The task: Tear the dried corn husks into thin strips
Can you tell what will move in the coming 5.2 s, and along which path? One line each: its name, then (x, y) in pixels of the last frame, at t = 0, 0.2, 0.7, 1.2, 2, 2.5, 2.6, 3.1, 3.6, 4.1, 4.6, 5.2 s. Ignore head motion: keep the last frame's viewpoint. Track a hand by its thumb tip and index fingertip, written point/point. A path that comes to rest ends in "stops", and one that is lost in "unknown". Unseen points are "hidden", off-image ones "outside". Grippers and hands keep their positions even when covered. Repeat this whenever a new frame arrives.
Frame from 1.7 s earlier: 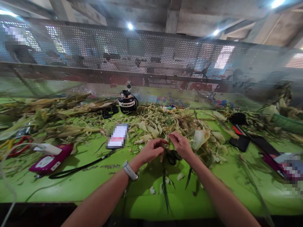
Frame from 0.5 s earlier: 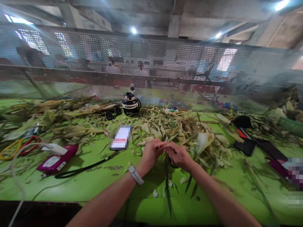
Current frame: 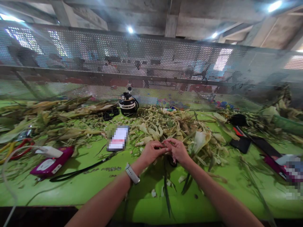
black-handled scissors: (171, 161) (171, 161) (171, 161) (171, 161) (171, 161) (171, 161) (171, 161) (170, 154) (174, 154) (181, 153) (185, 160) (175, 166)
pale dried corn husk strip: (166, 147) (166, 146) (159, 141) (165, 147) (168, 153) (164, 144) (163, 143) (151, 137) (149, 138) (148, 136) (150, 136) (164, 141)
left hand: (170, 150)/(168, 152) (169, 148)/(166, 149) (155, 135)/(153, 136) (164, 142)/(157, 146) (170, 148)/(165, 154) (164, 140)/(161, 148) (161, 138)/(158, 145) (152, 130)/(151, 131) (150, 128)/(150, 130) (147, 127)/(145, 128) (149, 129)/(148, 129) (159, 136)/(158, 138)
right hand: (164, 142)/(164, 145) (165, 140)/(164, 143) (172, 141)/(176, 147) (178, 132)/(181, 139) (176, 132)/(180, 140) (177, 133)/(180, 140) (176, 132)/(178, 140) (174, 161)/(175, 158) (181, 159)/(181, 157) (185, 158)/(191, 155) (183, 167)/(183, 163) (172, 173)/(178, 167)

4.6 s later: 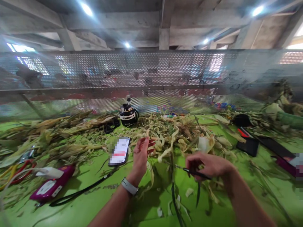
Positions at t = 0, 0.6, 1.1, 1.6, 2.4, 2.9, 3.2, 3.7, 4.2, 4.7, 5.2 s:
black-handled scissors: (189, 172) (180, 178) (182, 158) (170, 157) (167, 156) (168, 155) (169, 155) (172, 157) stops
pale dried corn husk strip: (151, 146) (166, 150) (162, 147) (151, 140) (151, 139) (153, 140) (153, 140) (149, 138) (153, 143) (155, 146) (157, 152)
left hand: (149, 139)/(149, 139) (160, 146)/(160, 148) (160, 146)/(160, 146) (151, 142)/(152, 142) (151, 141)/(152, 143) (153, 141)/(154, 144) (153, 141)/(153, 144) (151, 141)/(151, 142) (152, 141)/(152, 144) (154, 141)/(150, 149) (156, 142)/(154, 148)
right hand: (189, 179)/(189, 173) (178, 186)/(184, 178) (180, 164)/(184, 162) (166, 162)/(174, 162) (169, 162)/(176, 162) (167, 162)/(175, 161) (167, 161)/(175, 161) (169, 163)/(177, 162) (171, 166)/(178, 163) (172, 163)/(178, 162) (171, 161)/(176, 163)

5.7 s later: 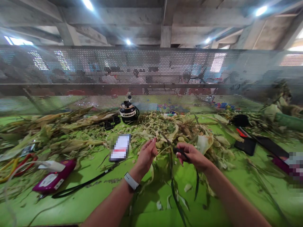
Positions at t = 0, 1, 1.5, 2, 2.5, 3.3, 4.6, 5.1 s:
black-handled scissors: (175, 148) (185, 132) (176, 146) (172, 151) stops
pale dried corn husk strip: (158, 149) (165, 146) (147, 141) (151, 144) (151, 144) (150, 143) hidden (150, 143)
left hand: (157, 139)/(156, 146) (159, 144)/(157, 143) (153, 137)/(149, 137) (160, 142)/(158, 141) stops
right hand: (175, 153)/(178, 155) (186, 136)/(183, 143) (173, 149)/(175, 153) (167, 154)/(171, 157) (167, 153)/(171, 156) (168, 152)/(173, 158) stops

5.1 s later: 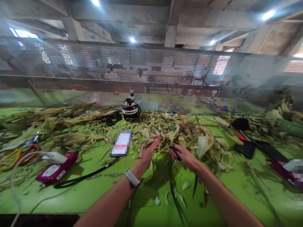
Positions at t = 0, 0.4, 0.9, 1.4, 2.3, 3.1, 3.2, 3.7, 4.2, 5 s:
black-handled scissors: (173, 149) (172, 149) (170, 148) (176, 142) (172, 149) (179, 139) (179, 139) (178, 141) (184, 140) (180, 141)
pale dried corn husk strip: (151, 141) (151, 140) (151, 140) (151, 140) (157, 142) (162, 139) (163, 140) (166, 145) (170, 147) (168, 147)
right hand: (168, 150)/(173, 156) (168, 151)/(173, 156) (166, 150)/(172, 157) (171, 144)/(176, 152) (170, 152)/(174, 158) (173, 144)/(175, 146) (171, 147)/(173, 145) (167, 150)/(174, 144) (176, 149)/(180, 143) (171, 151)/(175, 145)

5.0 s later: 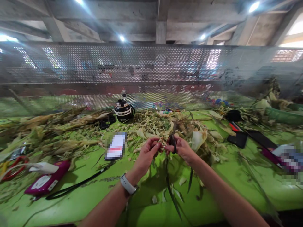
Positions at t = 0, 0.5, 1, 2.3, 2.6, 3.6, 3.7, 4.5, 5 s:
black-handled scissors: (174, 138) (177, 135) (177, 133) (168, 144) (168, 144) (163, 158) (162, 158) (163, 166) (163, 166)
pale dried corn husk strip: (163, 145) (165, 143) (160, 140) (153, 139) (153, 139) (144, 135) (144, 135) (164, 145) (161, 152)
left hand: (161, 144)/(159, 140) (164, 145)/(163, 147) (159, 142)/(158, 143) (157, 140)/(154, 138) (157, 140)/(154, 139) (144, 133)/(143, 129) (144, 133)/(143, 129) (163, 147)/(165, 149) (162, 144)/(165, 152)
right hand: (165, 149)/(169, 143) (169, 143)/(172, 140) (171, 140)/(174, 140) (168, 144)/(168, 154) (166, 145)/(169, 153) (166, 166)/(167, 159) (168, 166)/(168, 159) (166, 144)/(168, 144) (166, 143)/(166, 145)

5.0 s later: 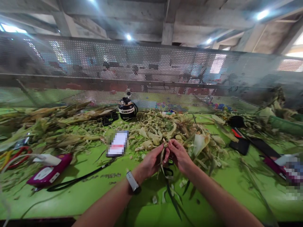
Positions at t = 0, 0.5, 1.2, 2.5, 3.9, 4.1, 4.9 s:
pale dried corn husk strip: (164, 153) (164, 153) (167, 148) (167, 146) (171, 149) (169, 152) (162, 149)
left hand: (165, 144)/(167, 153) (164, 143)/(169, 153) (168, 147)/(168, 151) (169, 149)/(165, 148) (170, 155)/(170, 150) (168, 150)/(168, 149) (163, 143)/(161, 146)
right hand: (169, 144)/(169, 146) (170, 141)/(171, 147) (169, 143)/(170, 145) (171, 142)/(171, 143) (176, 138)/(176, 140) (173, 141)/(173, 142) (165, 154)/(165, 155)

